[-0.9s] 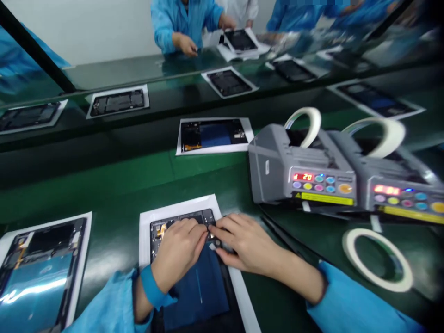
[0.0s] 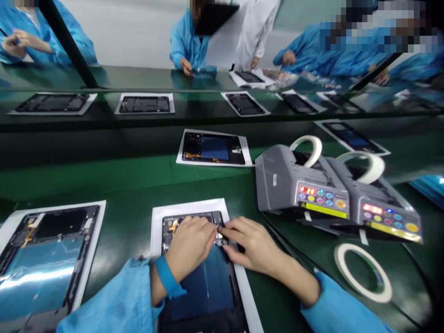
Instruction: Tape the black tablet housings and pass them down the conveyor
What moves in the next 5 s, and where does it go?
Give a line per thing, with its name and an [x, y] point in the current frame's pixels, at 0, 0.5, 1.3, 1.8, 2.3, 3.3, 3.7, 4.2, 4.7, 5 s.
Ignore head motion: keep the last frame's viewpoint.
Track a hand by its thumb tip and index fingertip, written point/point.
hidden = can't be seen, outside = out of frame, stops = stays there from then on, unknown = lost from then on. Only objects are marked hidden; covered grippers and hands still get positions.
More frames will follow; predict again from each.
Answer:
small piece of white tape: [220, 242] [222, 226] [221, 226] hidden hidden hidden hidden hidden hidden hidden
small piece of white tape: hidden hidden hidden hidden hidden [304, 285] [175, 233] [178, 221] stops
left hand: [213, 232]/[213, 237] [217, 232]/[215, 238] [217, 232]/[215, 238] [218, 238]/[214, 242] [219, 226]/[216, 229] [186, 256]/[184, 246] [179, 256]/[179, 237] stops
right hand: [226, 244]/[219, 234] [226, 228]/[223, 224] [225, 228]/[223, 226] [222, 237]/[222, 235] [284, 256]/[279, 241] [310, 292]/[302, 284] [185, 236]/[180, 232] [185, 224]/[182, 221] stops

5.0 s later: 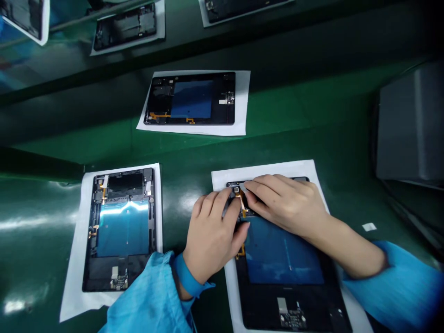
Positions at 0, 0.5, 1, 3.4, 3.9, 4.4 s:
black tablet housing on white sheet: [284, 252] [284, 252] [284, 252] [119, 261] [114, 246] [114, 246]
black tablet housing on white sheet: [191, 100] [191, 100] [191, 100] [225, 163] [276, 240] [313, 230]
small piece of white tape: [243, 187] [239, 195] [250, 197] hidden hidden hidden
left hand: [244, 221]/[241, 201] [243, 224]/[238, 205] [242, 245]/[236, 216] [55, 261]/[80, 245] outside/[235, 329] [256, 308]/[258, 285]
right hand: [249, 190]/[246, 186] [245, 198]/[244, 196] [281, 252]/[266, 233] [278, 240]/[275, 238] outside [336, 211]/[329, 205]

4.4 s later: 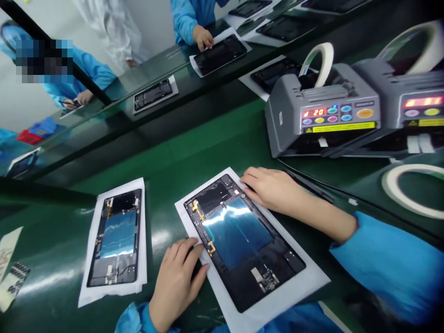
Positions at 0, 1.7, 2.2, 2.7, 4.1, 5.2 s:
small piece of white tape: [323, 142] hidden hidden hidden [210, 187] [220, 181]
left hand: [203, 263]/[204, 247] [211, 221]/[213, 216] [206, 234]/[207, 234] [173, 247]/[173, 250] [171, 235]/[173, 237] [172, 233]/[175, 233]

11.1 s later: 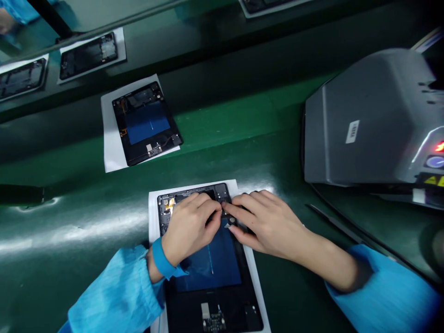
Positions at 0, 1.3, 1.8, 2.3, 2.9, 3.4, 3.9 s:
small piece of white tape: [228, 226] [222, 200] [222, 203] hidden hidden hidden hidden
left hand: [219, 210]/[221, 213] [221, 213]/[219, 217] [220, 213]/[218, 217] [219, 220]/[216, 220] [195, 235]/[197, 228] [160, 244]/[158, 236] [163, 240]/[164, 224]
right hand: [232, 224]/[224, 206] [227, 202]/[225, 197] [227, 204]/[225, 202] [219, 218]/[229, 217] [299, 278]/[286, 253] outside [277, 284]/[269, 270]

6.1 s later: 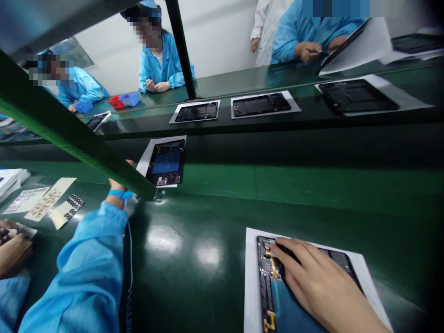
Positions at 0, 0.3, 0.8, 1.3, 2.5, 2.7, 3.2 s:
black tablet housing on white sheet: [166, 162] [166, 162] [156, 156] hidden hidden hidden outside

